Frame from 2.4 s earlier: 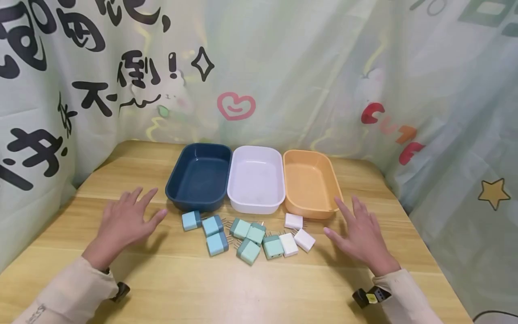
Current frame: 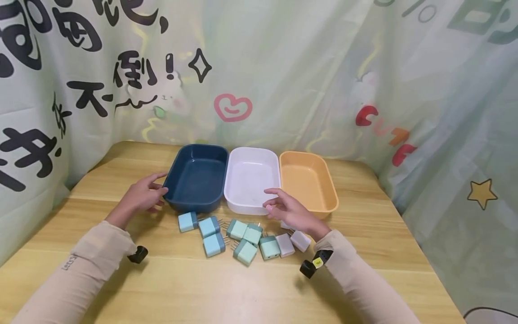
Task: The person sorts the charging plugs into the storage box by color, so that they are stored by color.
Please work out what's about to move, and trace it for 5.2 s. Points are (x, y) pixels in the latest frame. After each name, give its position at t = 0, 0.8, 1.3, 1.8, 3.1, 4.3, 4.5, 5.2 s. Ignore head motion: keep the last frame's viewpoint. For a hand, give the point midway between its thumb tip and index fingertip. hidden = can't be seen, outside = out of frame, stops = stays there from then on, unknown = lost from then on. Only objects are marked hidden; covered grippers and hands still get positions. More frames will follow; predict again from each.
light blue charging plug: (214, 245) (214, 245) (214, 245) (214, 245) (213, 245) (213, 242) (212, 240) (209, 226)
right hand: (270, 200) (246, 207) (234, 216) (223, 229) (219, 245) (220, 244) (220, 240) (217, 229)

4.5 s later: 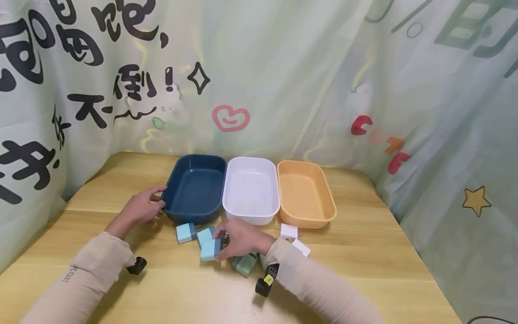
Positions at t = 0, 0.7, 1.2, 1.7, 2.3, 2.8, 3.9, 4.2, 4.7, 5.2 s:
light blue charging plug: (210, 249) (207, 235) (205, 227) (205, 217) (204, 209) (202, 204) (199, 193) (196, 190) (194, 188) (192, 188)
right hand: (219, 250) (215, 239) (212, 231) (213, 220) (211, 211) (210, 207) (205, 195) (203, 192) (201, 190) (200, 189)

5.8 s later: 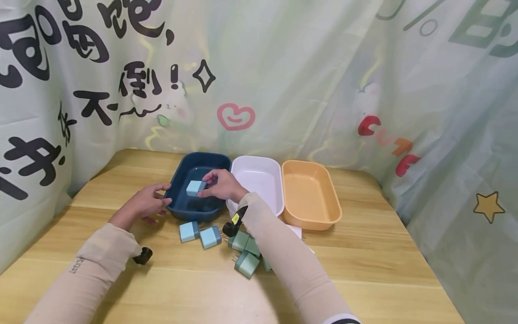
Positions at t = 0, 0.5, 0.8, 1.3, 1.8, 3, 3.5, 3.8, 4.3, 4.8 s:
light blue charging plug: (196, 189) (182, 202) stops
right hand: (203, 188) (207, 185) (209, 186) (215, 185) (217, 186) (226, 198) (225, 212) (223, 219) (220, 225) (214, 231)

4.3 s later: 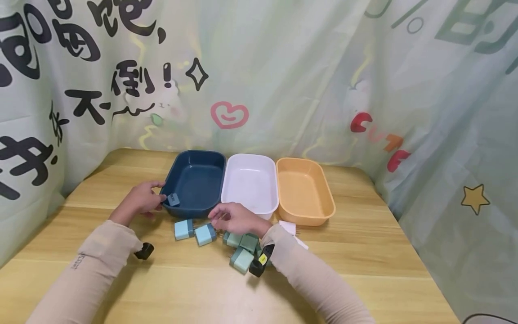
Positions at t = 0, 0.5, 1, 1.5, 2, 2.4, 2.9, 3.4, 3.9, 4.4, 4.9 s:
light blue charging plug: (206, 234) (206, 234) (204, 234) (204, 234) (202, 233) (202, 231) (201, 226) (200, 218) (202, 211) (202, 203) (200, 199)
right hand: (214, 223) (208, 228) (208, 235) (208, 236) (207, 235) (207, 233) (205, 227) (204, 220) (206, 211) (205, 205) (204, 200)

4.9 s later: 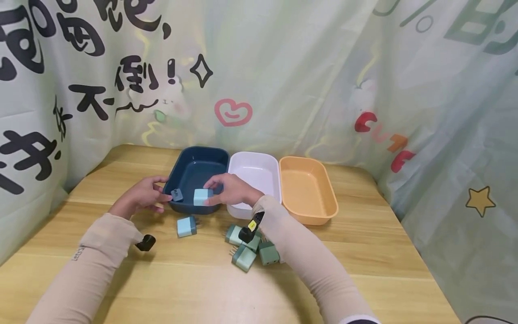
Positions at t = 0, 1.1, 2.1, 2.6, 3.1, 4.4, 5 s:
right hand: (207, 197) (208, 188) (209, 183) (210, 183) (211, 184) (196, 221) (191, 230)

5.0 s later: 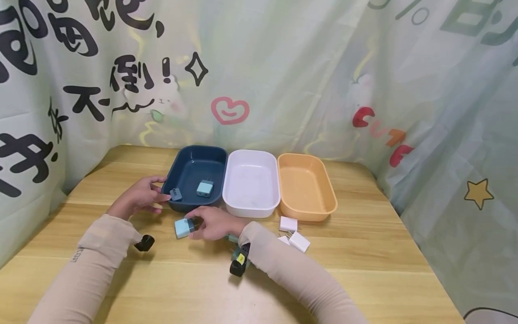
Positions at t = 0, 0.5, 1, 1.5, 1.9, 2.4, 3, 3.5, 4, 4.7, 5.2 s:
light blue charging plug: (185, 228) (184, 231) (184, 232) (183, 232) (183, 232) (184, 233) (184, 226) (183, 218) (182, 209) (184, 196) (186, 189)
right hand: (190, 229) (188, 233) (189, 233) (190, 233) (190, 233) (192, 234) (191, 227) (191, 220) (189, 211) (191, 198) (193, 191)

